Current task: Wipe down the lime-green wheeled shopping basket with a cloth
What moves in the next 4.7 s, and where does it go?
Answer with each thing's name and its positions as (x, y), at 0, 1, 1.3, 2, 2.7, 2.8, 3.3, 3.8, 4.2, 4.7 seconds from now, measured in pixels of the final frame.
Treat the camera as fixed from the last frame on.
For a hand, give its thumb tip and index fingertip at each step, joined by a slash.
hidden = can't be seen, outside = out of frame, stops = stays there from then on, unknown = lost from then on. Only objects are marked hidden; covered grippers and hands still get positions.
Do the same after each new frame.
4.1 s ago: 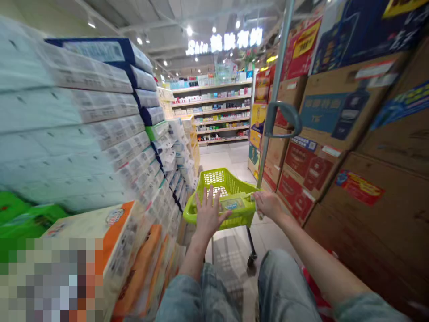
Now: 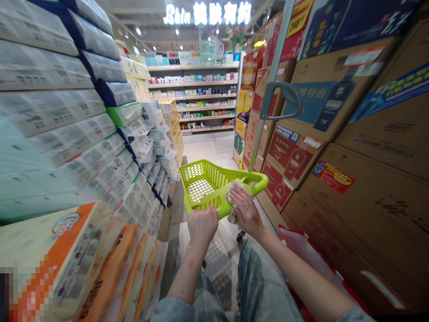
crumpled patterned cloth: (234, 197) (238, 189) (247, 183) hidden hidden hidden hidden (204, 211) (208, 213) (234, 205)
left hand: (213, 207)/(210, 217) (215, 207)/(215, 206) (206, 203)/(209, 206) (196, 200)/(200, 190) (192, 204)/(199, 192) (190, 205)/(199, 192) (191, 201)/(201, 192) (196, 202)/(206, 194) (201, 202)/(210, 196) (227, 210)/(230, 204)
right hand: (236, 209)/(230, 196) (238, 203)/(234, 188) (246, 202)/(242, 189) (205, 207)/(209, 212) (203, 215)/(205, 214) (201, 211)/(205, 213) (201, 219)/(201, 212) (203, 214)/(205, 210) (208, 211)/(210, 210) (231, 203)/(236, 209)

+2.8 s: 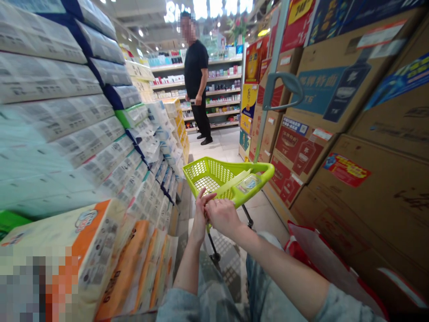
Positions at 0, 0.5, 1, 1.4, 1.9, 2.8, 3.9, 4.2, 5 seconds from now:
lime-green wheeled shopping basket: (219, 180) (219, 179) (220, 179) (220, 179) (218, 183) (213, 189) (215, 189) (215, 189) (218, 186)
crumpled patterned cloth: hidden hidden (210, 207) (214, 208) (240, 201) (242, 200) (235, 186) (238, 190) (242, 190)
left hand: (196, 201)/(205, 189) (197, 197)/(207, 189) (202, 198)/(211, 190) (207, 198)/(216, 192) (232, 205)/(236, 199) (231, 205)/(231, 196) (229, 190)/(230, 187) (228, 194)/(231, 192) (235, 193)/(244, 185)
right hand: (207, 207)/(211, 209) (207, 214)/(207, 207) (209, 209)/(211, 206) (214, 207)/(216, 206) (236, 199)/(242, 204) (236, 187)/(240, 192) (243, 177)/(241, 171) (251, 172)/(247, 169) (252, 168)/(257, 164)

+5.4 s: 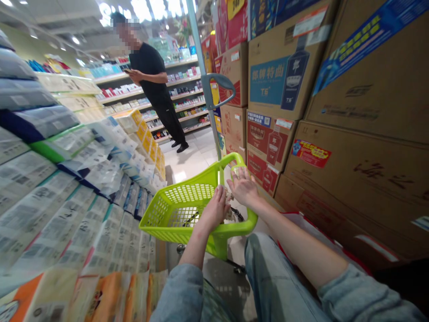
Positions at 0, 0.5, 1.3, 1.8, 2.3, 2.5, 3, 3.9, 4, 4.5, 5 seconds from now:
crumpled patterned cloth: (227, 206) (229, 177) (228, 209) (239, 212) (242, 231) (240, 224) (199, 225) (183, 232) (182, 230) (206, 236) (227, 240)
left hand: (228, 205)/(227, 191) (228, 184)/(227, 173) (225, 209)/(221, 191) (235, 224)/(238, 212) (238, 248)/(241, 234) (240, 239)/(240, 224) (201, 232)/(201, 222) (193, 237)/(186, 229) (191, 237)/(190, 231) (213, 240)/(212, 235) (237, 255)/(238, 247)

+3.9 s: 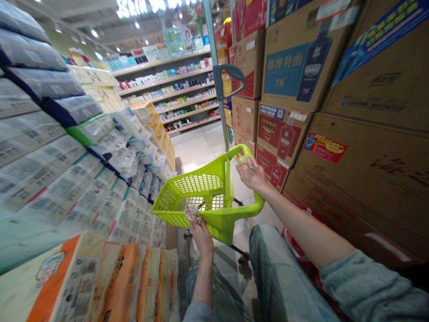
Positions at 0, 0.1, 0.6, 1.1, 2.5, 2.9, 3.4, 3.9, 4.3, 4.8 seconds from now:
crumpled patterned cloth: (192, 214) (192, 212) (214, 218) (233, 222) (216, 226) (220, 230) (218, 227) (220, 231) (219, 227) (220, 232)
left hand: (201, 218)/(196, 211) (200, 218)/(199, 214) (220, 221)/(219, 218) (242, 235)/(243, 228) (224, 229)/(225, 228) (229, 235)/(227, 231) (229, 229)/(225, 226) (223, 231)/(225, 231) (223, 229)/(221, 223) (222, 231)/(223, 229)

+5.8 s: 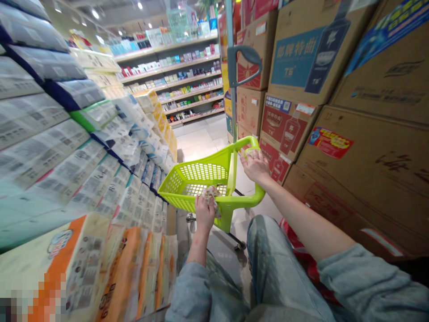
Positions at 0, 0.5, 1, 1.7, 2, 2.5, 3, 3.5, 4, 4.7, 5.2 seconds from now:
crumpled patterned cloth: (211, 196) (210, 197) (210, 199) (189, 201) (191, 200) (199, 207) (227, 211) (232, 208) (232, 204) (245, 207) (230, 209)
left hand: (211, 199)/(212, 194) (211, 196)/(212, 195) (211, 198)/(210, 194) (189, 204)/(188, 196) (197, 211)/(193, 200) (204, 205)/(206, 204) (231, 209)/(233, 210) (238, 206)/(235, 204) (237, 205)/(233, 200) (248, 201)/(245, 202) unknown
right hand: (242, 157)/(246, 154) (248, 151)/(245, 151) (238, 177)/(240, 180) (238, 179)/(241, 182) (238, 178)/(241, 180) (235, 183)/(240, 187) (231, 184)/(239, 187) stops

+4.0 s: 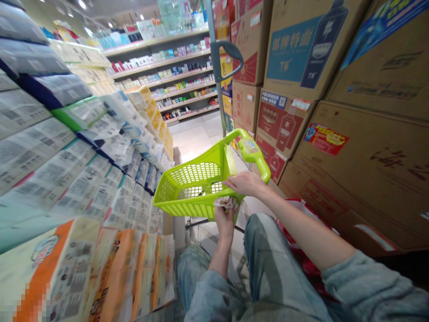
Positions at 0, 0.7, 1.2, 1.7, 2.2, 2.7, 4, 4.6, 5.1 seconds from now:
crumpled patterned cloth: (227, 203) (240, 206) (225, 209) (212, 211) (217, 216) (202, 212) (207, 215) (210, 212) (194, 210)
left hand: (232, 205)/(228, 200) (243, 200)/(241, 201) unknown

